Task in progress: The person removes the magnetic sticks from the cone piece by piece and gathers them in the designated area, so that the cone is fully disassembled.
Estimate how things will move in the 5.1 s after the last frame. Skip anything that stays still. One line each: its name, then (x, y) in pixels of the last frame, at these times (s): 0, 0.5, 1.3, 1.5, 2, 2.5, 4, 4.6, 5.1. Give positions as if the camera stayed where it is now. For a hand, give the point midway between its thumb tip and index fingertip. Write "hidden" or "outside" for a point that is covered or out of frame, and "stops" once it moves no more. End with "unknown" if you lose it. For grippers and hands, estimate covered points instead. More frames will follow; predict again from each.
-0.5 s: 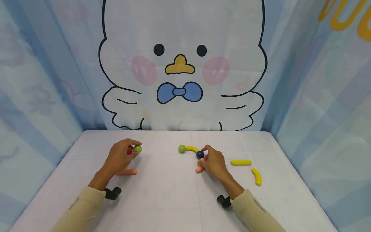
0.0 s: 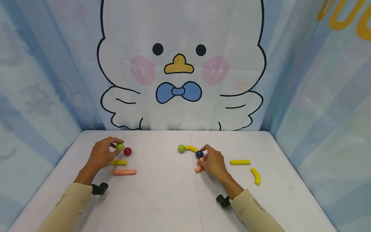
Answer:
pink curved stick: (201, 166) (201, 166) (201, 166) (201, 166) (200, 166) (201, 166) (247, 172) stops
dark blue ball: (199, 155) (199, 155) (199, 155) (199, 155) (199, 155) (197, 155) (192, 156) stops
green ball: (181, 149) (181, 149) (181, 149) (181, 149) hidden hidden (184, 143) (189, 142) (191, 144)
left hand: (125, 147) (122, 150) (152, 142) (169, 144) (195, 153) (198, 155) (196, 157) (194, 156) (193, 159)
right hand: (200, 155) (200, 155) (200, 155) (201, 157) (201, 161) (201, 163) (243, 167) (245, 168) (220, 157)

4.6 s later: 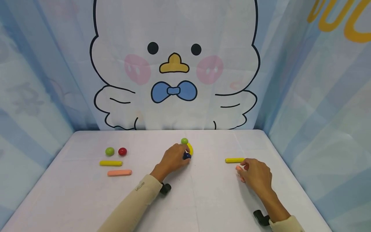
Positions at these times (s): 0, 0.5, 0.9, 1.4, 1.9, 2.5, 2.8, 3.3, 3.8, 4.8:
dark blue ball: (187, 155) (185, 157) (185, 160) (186, 162) (176, 161) (148, 152) (139, 150) (137, 150) stops
yellow curved stick: (191, 148) (191, 151) (192, 153) (192, 155) (192, 155) (192, 155) (192, 155) (192, 155) (192, 156) (193, 161)
green ball: (184, 141) (187, 143) (188, 145) (189, 146) (189, 147) (189, 147) (188, 147) (188, 147) (187, 147) (184, 153)
left hand: (190, 156) (189, 158) (190, 161) (190, 162) (180, 161) (152, 152) (143, 150) (142, 149) (162, 147) (186, 153)
right hand: (240, 166) (216, 156) (198, 150) (191, 148) (191, 148) (191, 148) (191, 148) (191, 148) (192, 151) (191, 157)

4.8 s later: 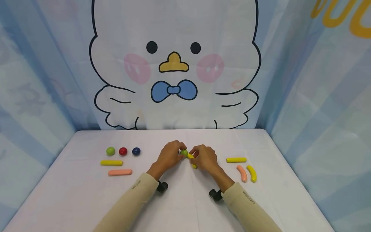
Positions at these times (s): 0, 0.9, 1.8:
yellow curved stick: (193, 160) (217, 166) (234, 172)
right hand: (191, 156) (214, 161) (231, 168)

